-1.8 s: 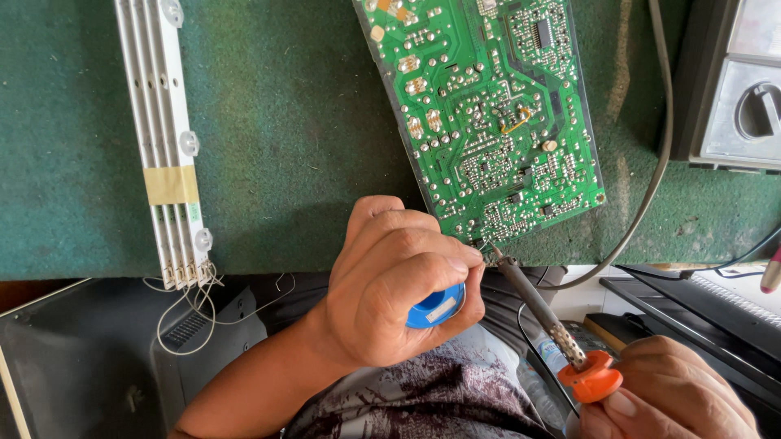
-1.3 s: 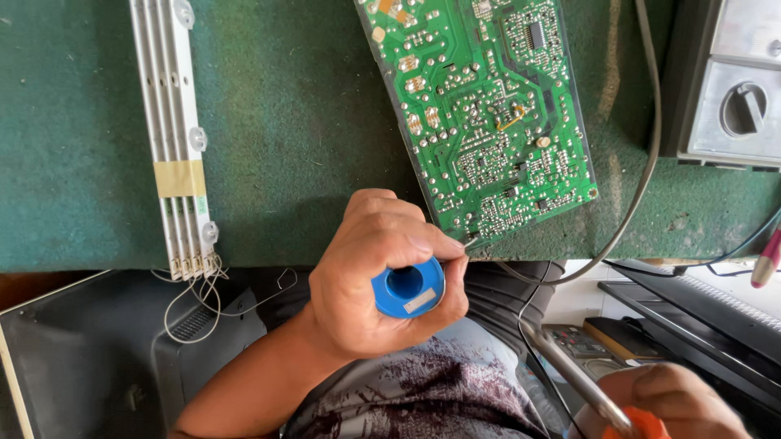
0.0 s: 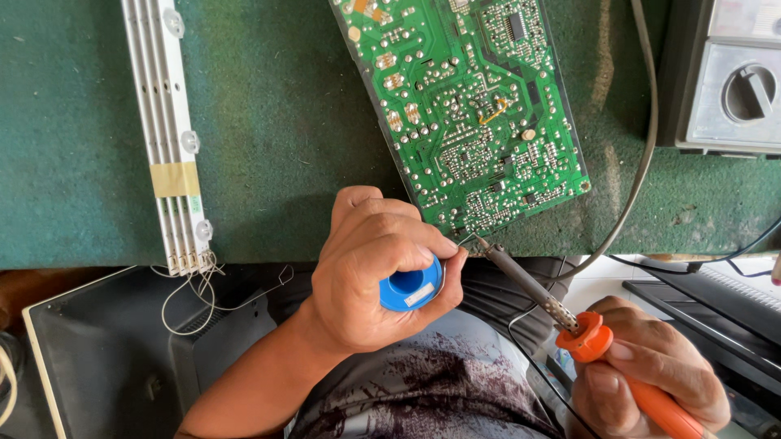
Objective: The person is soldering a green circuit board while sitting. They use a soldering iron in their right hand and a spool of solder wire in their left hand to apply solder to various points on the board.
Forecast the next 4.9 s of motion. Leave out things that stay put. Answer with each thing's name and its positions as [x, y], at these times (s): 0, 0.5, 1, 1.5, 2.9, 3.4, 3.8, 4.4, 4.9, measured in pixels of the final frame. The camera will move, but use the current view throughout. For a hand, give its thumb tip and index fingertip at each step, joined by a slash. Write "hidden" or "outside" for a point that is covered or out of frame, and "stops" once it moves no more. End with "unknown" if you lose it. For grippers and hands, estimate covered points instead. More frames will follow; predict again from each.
orange-handled soldering iron: [587, 338] [616, 362] [592, 402] [541, 376] [559, 354] [558, 347] [557, 336] [588, 381] [662, 388]
blue solder wire spool: [410, 284] [403, 283] [343, 265] [304, 226] [304, 226] [304, 226] [304, 226] [304, 226] [467, 435]
left hand: [467, 261]/[420, 271] [461, 258]/[407, 263] [407, 254]/[323, 240] [407, 374]/[400, 350] [428, 349]/[434, 334] [435, 344]/[420, 338] [431, 312]/[419, 282] [350, 290]/[233, 257] outside/[507, 413]
right hand: [606, 373]/[616, 351] [643, 392]/[630, 369] [616, 428]/[614, 407] [550, 406]/[569, 397] [581, 391]/[589, 368] [591, 370]/[584, 357] [594, 350]/[591, 365] [640, 420]/[627, 389] outside

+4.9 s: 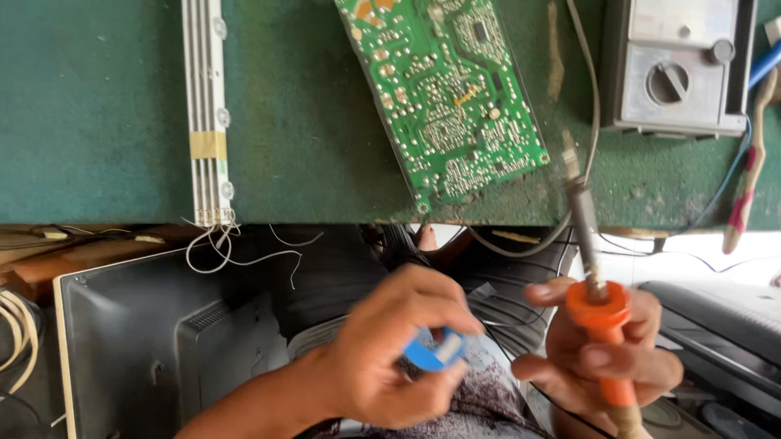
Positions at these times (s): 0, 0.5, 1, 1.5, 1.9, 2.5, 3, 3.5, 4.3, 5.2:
orange-handled soldering iron: [599, 307] [547, 284] [671, 299] [579, 280] [565, 277] [562, 269] [561, 269] [577, 279] [562, 274] [583, 337]
blue solder wire spool: [434, 349] [420, 309] [380, 214] [400, 217] [403, 220] [403, 222] [404, 224] [399, 230] [412, 233] [405, 230]
left hand: [449, 353]/[464, 316] [471, 309]/[462, 297] [427, 185]/[415, 163] [440, 185]/[425, 167] [442, 186]/[425, 170] [441, 188]/[424, 169] [441, 191]/[425, 172] [440, 194]/[419, 179] [445, 186]/[426, 182] [443, 190]/[421, 177]
right hand: [526, 370]/[600, 359] [504, 318]/[554, 324] [689, 318]/[676, 320] [601, 311]/[609, 285] [584, 309]/[588, 278] [580, 301]/[582, 268] [578, 302]/[582, 268] [597, 308]/[596, 280] [581, 305]/[581, 277] [599, 368]/[594, 324]

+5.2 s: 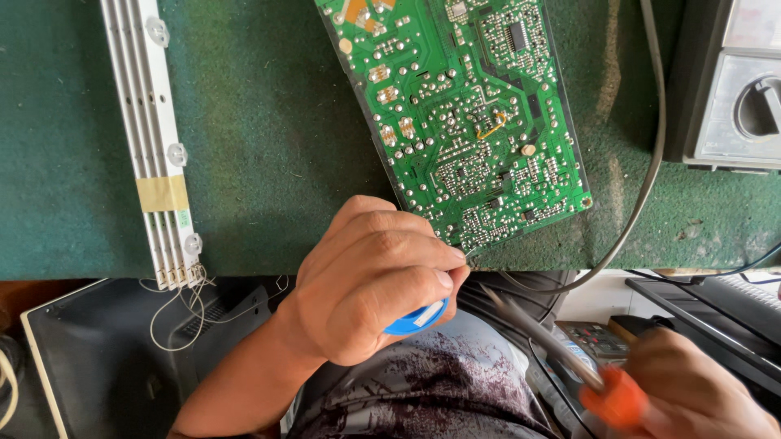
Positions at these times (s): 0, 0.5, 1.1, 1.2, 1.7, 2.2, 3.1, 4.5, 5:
orange-handled soldering iron: [613, 396] [592, 372] [583, 367] [583, 367] [592, 376] [582, 367] [609, 385] [603, 387] [582, 406]
blue solder wire spool: [416, 318] [418, 309] [420, 310] [420, 310] [413, 309] [413, 310] [411, 311] [408, 311] [399, 303]
left hand: [465, 269]/[440, 277] [465, 267]/[442, 266] [462, 274]/[449, 269] [462, 272]/[450, 269] [459, 261]/[434, 269] [458, 261]/[433, 269] [458, 262]/[432, 268] [457, 261]/[430, 266] [456, 263]/[423, 266]
right hand: [629, 433]/[627, 384] [589, 405]/[605, 370] [579, 398]/[596, 375] [578, 398]/[594, 375] [580, 413]/[598, 377] [581, 396]/[597, 372] [596, 422]/[624, 389] [590, 397]/[600, 368] [611, 431]/[618, 429]

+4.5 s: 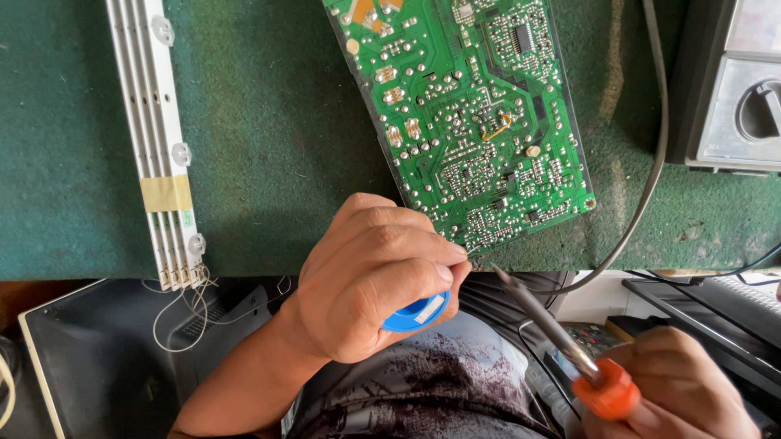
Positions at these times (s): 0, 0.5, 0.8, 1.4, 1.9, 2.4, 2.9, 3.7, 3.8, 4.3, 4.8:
orange-handled soldering iron: [605, 389] [583, 407] [613, 404] [613, 421] [670, 393] [708, 392] [734, 337] [727, 321] [724, 319] [723, 244] outside
blue solder wire spool: [416, 313] [406, 303] [375, 289] outside [352, 333] [377, 278] [366, 276] [362, 277] [356, 278] [330, 283] [283, 223]
left hand: [464, 264]/[439, 269] [462, 265]/[432, 269] [447, 268]/[397, 268] outside [437, 342]/[383, 347] [445, 262]/[396, 254] [436, 243]/[381, 226] [438, 242]/[382, 229] [434, 245]/[379, 234] [404, 237]/[325, 255] [318, 218]/[240, 220]
right hand: [593, 399]/[602, 369] [612, 432]/[619, 430] [632, 430]/[633, 404] [539, 428]/outside [657, 418]/[651, 414] [668, 392]/[720, 419] [773, 391]/[734, 348] [766, 389]/outside [769, 390]/[724, 310] outside/[780, 277] outside

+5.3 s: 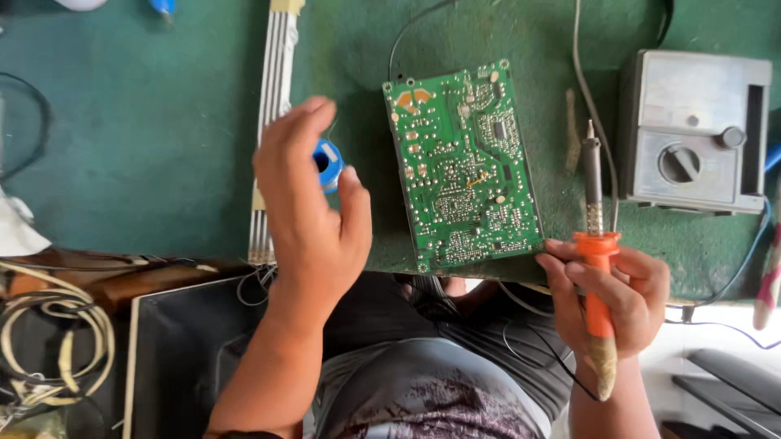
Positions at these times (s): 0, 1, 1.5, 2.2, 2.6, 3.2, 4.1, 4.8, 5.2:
orange-handled soldering iron: [596, 250] [761, 258] [754, 235] [743, 230] [740, 229] [743, 231] [731, 232] [729, 231] [640, 283]
large green circuit board: [463, 167] [534, 185] [498, 244] [481, 253] [471, 254] [472, 240] [478, 234] [480, 223] [483, 185]
left hand: [346, 165]/[339, 113] [347, 152]/[348, 114] [305, 301]/[295, 271] [272, 340]/[273, 304] [252, 347]/[250, 318] [274, 302]/[262, 272] [297, 273]/[296, 248] [321, 220]/[321, 199] [385, 108]/[395, 106]
right hand: [548, 260]/[577, 276] [643, 274]/[764, 290] [653, 267]/[753, 265] [652, 267]/[750, 261] [652, 270]/[745, 261] [655, 267]/[746, 264] [643, 262]/[740, 260] [640, 266]/[724, 262] [566, 281]/[630, 304]

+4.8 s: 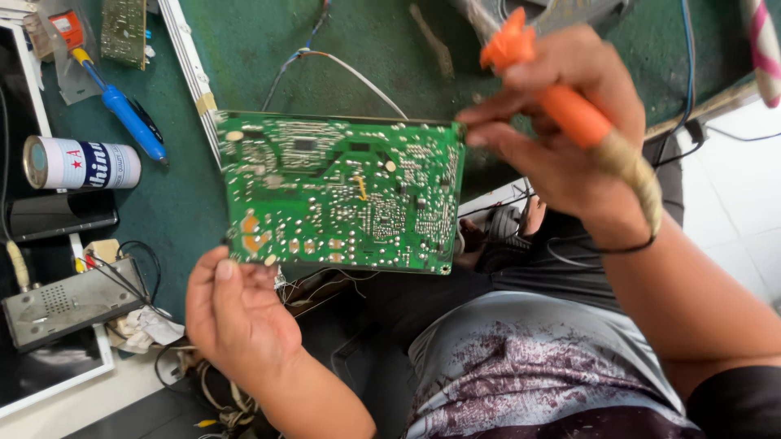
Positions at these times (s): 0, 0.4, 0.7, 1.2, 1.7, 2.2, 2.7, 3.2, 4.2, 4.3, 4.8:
orange-handled soldering iron: [512, 49] [502, 149] [491, 159] [467, 120] [467, 170] [443, 298] [432, 310] [500, 323] [430, 291] [422, 287] [420, 280]
blue solder wire spool: [257, 220] [257, 220] [257, 220] [243, 216] [182, 291] [337, 335] [344, 339] [253, 284] [295, 261] [301, 261] [304, 262]
large green circuit board: [342, 193] [353, 154] [365, 141] [339, 142] stops
left hand: [225, 267]/[224, 252] [245, 156]/[256, 147] [259, 123]/[279, 115] [278, 212]/[249, 192] [216, 271]/[224, 248] [355, 334]/[344, 334] [358, 334]/[348, 335] [280, 265]/[278, 268] [301, 237]/[301, 239] [307, 237]/[304, 239] [308, 238]/[304, 239]
right hand: [477, 137]/[524, 83] [459, 188]/[491, 178] [455, 184]/[478, 185] [439, 157]/[453, 155] [428, 209]/[453, 202] [429, 332]/[432, 336] [414, 350]/[418, 349] [492, 342]/[506, 350] [434, 307]/[434, 297] [426, 303]/[425, 294] [424, 300]/[421, 287]

